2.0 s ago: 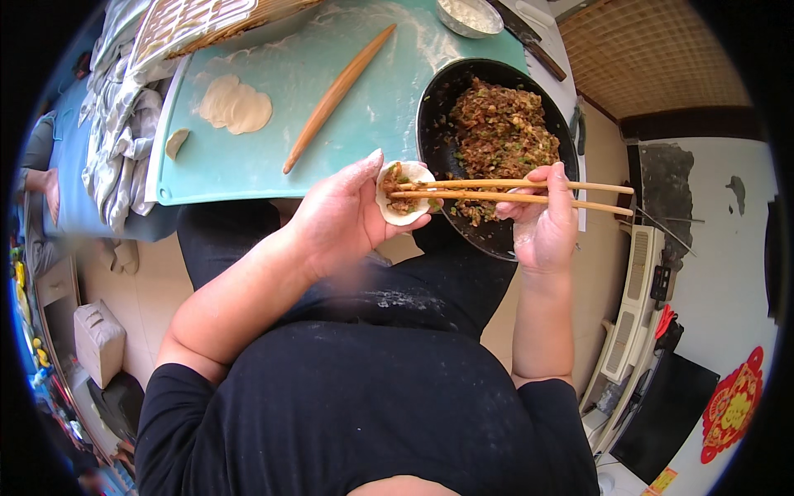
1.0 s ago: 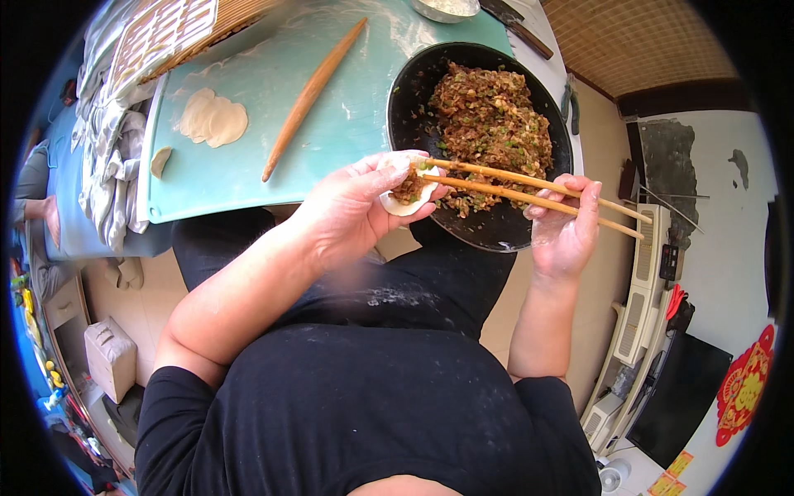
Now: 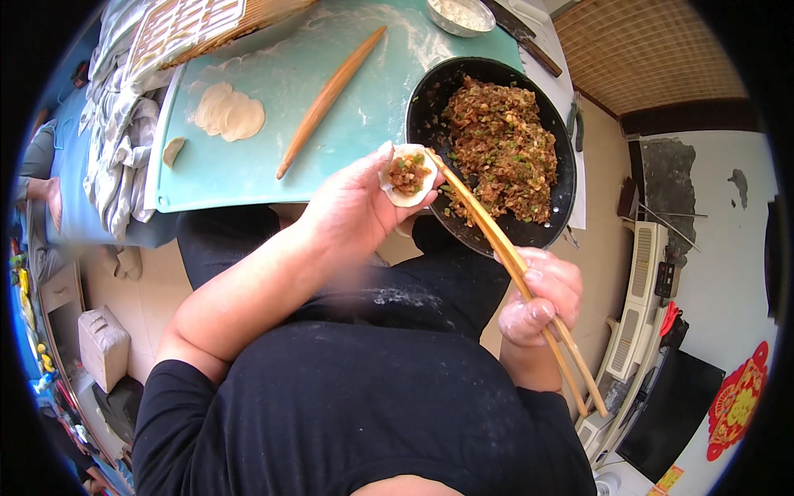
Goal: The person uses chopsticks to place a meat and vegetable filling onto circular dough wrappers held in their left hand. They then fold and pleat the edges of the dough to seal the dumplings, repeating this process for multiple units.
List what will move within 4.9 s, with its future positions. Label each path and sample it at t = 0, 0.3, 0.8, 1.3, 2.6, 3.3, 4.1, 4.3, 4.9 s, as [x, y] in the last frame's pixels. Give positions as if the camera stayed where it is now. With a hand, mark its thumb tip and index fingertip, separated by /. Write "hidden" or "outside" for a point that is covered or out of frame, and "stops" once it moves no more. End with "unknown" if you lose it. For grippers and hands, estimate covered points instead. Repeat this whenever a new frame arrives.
pair of wooden chopsticks: [514, 265] [483, 274] [429, 221] [437, 234] [495, 218] [542, 213] [504, 200] stops
round dumpling wrapper with filling: [407, 175] [319, 169] [303, 193] [317, 195] [360, 208] [354, 199] [388, 206] [411, 224] [411, 224]
left hand: [385, 139]/[426, 149] [295, 146]/[326, 146] [275, 171]/[308, 167] [287, 172]/[326, 171] [342, 187]/[379, 175] [342, 181]/[368, 166] [374, 181]/[409, 175] [395, 195]/[430, 188] [414, 236]/[433, 201]
right hand: [530, 309]/[525, 268] [484, 265]/[485, 249] [407, 191]/[409, 189] [489, 226]/[458, 214] [566, 217]/[534, 207] [575, 204]/[556, 197] [458, 243]/[456, 228] [433, 263]/[419, 250] [427, 250]/[435, 245]

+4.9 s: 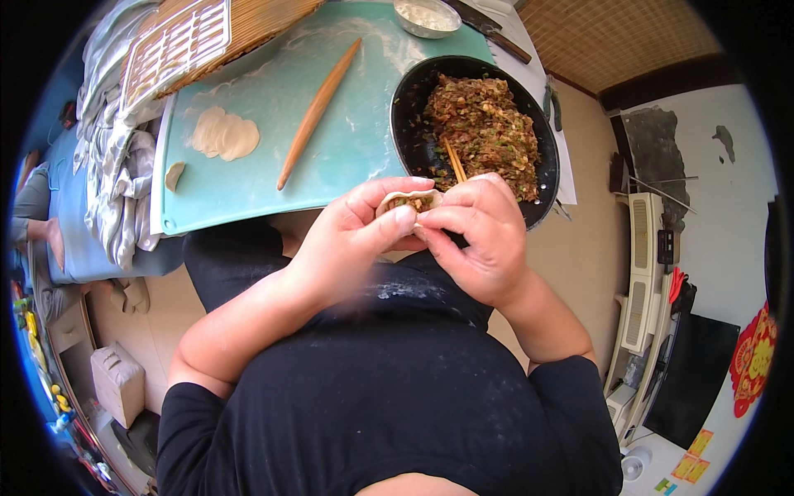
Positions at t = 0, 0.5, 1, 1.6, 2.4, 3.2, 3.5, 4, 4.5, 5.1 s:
round dumpling wrapper with filling: [408, 206] [413, 229] [412, 231] [417, 223] [421, 210] [411, 210] [414, 213] [413, 219] [421, 226] [421, 228]
left hand: [412, 215]/[425, 185] [422, 250]/[435, 194] [420, 254]/[437, 172] [417, 245]/[429, 200] [416, 243]/[420, 187] [414, 241]/[411, 189] [419, 243]/[416, 190] [421, 247]/[420, 196] [423, 254]/[428, 205] [422, 254]/[425, 198]
right hand: [426, 228]/[431, 219] [435, 234]/[446, 215] [437, 231]/[446, 221] [448, 222]/[444, 206] [447, 229]/[463, 214] [437, 221]/[448, 198] [444, 217]/[454, 201] [439, 217]/[444, 189] [440, 231]/[439, 191] [439, 236]/[438, 208]

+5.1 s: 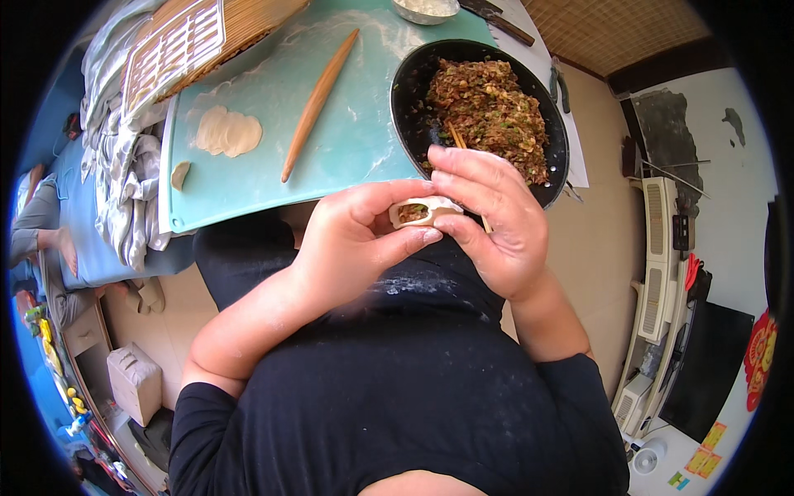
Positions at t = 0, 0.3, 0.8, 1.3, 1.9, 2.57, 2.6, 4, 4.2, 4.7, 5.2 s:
round dumpling wrapper with filling: [422, 212] [418, 223] [431, 226] [427, 228] [432, 233] [430, 229] [429, 230] [420, 220] [417, 221] [409, 218] [295, 185]
left hand: [424, 239]/[425, 181] [430, 242]/[426, 170] [443, 258]/[448, 223] [436, 247]/[439, 220] [438, 249]/[449, 220] [433, 238]/[445, 217] [432, 236]/[444, 217] [410, 217]/[428, 196] [409, 219]/[426, 196] [411, 222]/[420, 194] [318, 195]/[313, 160]
right hand: [440, 219]/[437, 190] [435, 232]/[429, 201] [451, 219]/[452, 201] [444, 222]/[445, 210] [446, 218]/[445, 199] [434, 211]/[431, 199] [431, 211]/[429, 199] [437, 212]/[451, 223] [429, 208]/[447, 215] [431, 208]/[448, 213] [471, 197]/[472, 202]

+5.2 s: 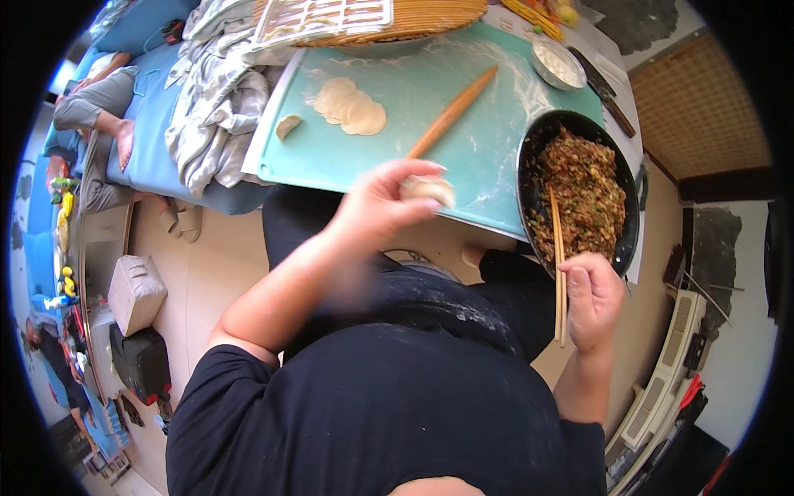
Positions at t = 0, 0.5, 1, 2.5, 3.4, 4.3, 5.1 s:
pair of wooden chopsticks: [560, 263] [560, 263] [560, 262] [607, 257] [613, 259] [617, 288] [602, 269]
round dumpling wrapper with filling: [427, 191] [297, 138] stops
round dumpling wrapper with filling: hidden hidden hidden [448, 164] [486, 229] [540, 205] [479, 224]
left hand: [437, 208]/[441, 174] [303, 141]/[294, 128] [366, 110]/[364, 104] [422, 149]/[448, 145] [488, 218]/[495, 212] [526, 172]/[556, 191] [467, 194]/[493, 210]
right hand: [570, 265]/[566, 268] [589, 277]/[587, 277] [544, 304]/[555, 278] [597, 235]/[592, 232] [622, 249]/[604, 245] [595, 318]/[596, 302] [595, 255]/[584, 247]

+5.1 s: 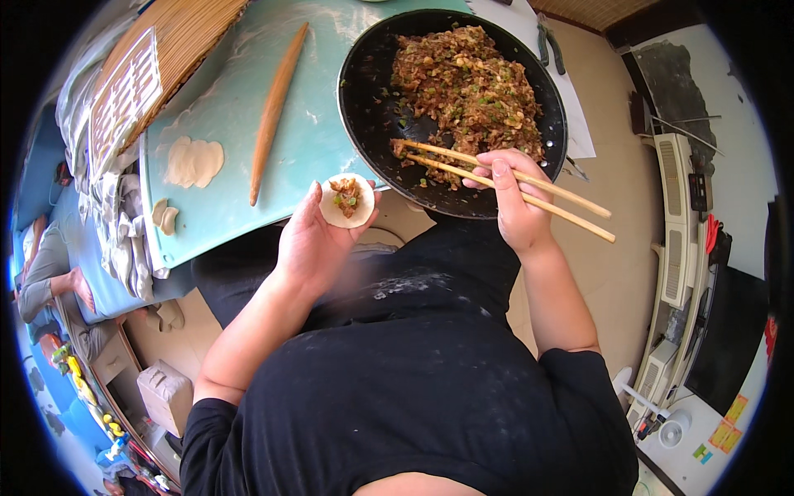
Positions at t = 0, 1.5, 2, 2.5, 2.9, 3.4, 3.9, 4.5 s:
pair of wooden chopsticks: [506, 182] [508, 252] [526, 204] [521, 171] [519, 170] [508, 168] [510, 248] [467, 283]
round dumpling wrapper with filling: [346, 201] [389, 140] [383, 152] [380, 174] [368, 178] [378, 185] [358, 169] [349, 164]
left hand: [314, 182]/[356, 176] [356, 119]/[404, 108] [334, 125]/[397, 113] [333, 146]/[395, 137] [320, 149]/[384, 138] [327, 152]/[393, 145] [295, 147]/[369, 128] [285, 142]/[362, 126]
right hand: [498, 162]/[482, 159] [516, 296]/[515, 253] [603, 226]/[565, 200] [615, 167]/[575, 163] [610, 154]/[569, 155] [590, 142]/[554, 147] [557, 297]/[544, 249] [471, 349]/[476, 303]

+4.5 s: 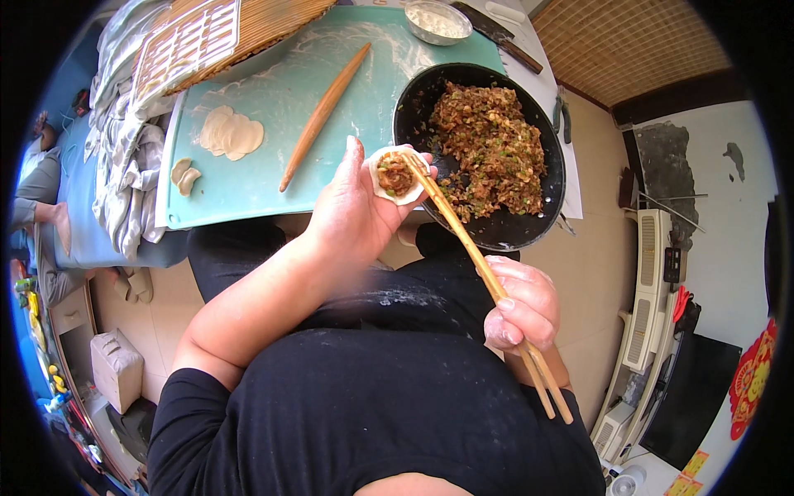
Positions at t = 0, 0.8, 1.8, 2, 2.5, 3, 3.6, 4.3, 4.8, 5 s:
pair of wooden chopsticks: [491, 280] [522, 267] [520, 208] [525, 208] [524, 217] [518, 210] [485, 240] [480, 190] stops
round dumpling wrapper with filling: [398, 175] [402, 187] [406, 191] [401, 186] [406, 197] [405, 205] [397, 209] [430, 236] [430, 245] [428, 249]
left hand: [350, 139]/[417, 147] [356, 142]/[425, 161] [358, 146]/[426, 161] [355, 144]/[421, 158] [364, 145]/[432, 167] [366, 153]/[429, 179] [369, 165]/[413, 183] [429, 206]/[456, 210] [451, 270]/[461, 221] [450, 277]/[455, 220]
right hand: [487, 335]/[495, 298] [568, 320]/[547, 280] [591, 217]/[560, 206] [593, 218]/[566, 209] [595, 210]/[565, 208] [584, 193]/[558, 196] [488, 230]/[482, 222] [453, 267]/[449, 254] [446, 259]/[458, 249] [449, 260]/[457, 251]

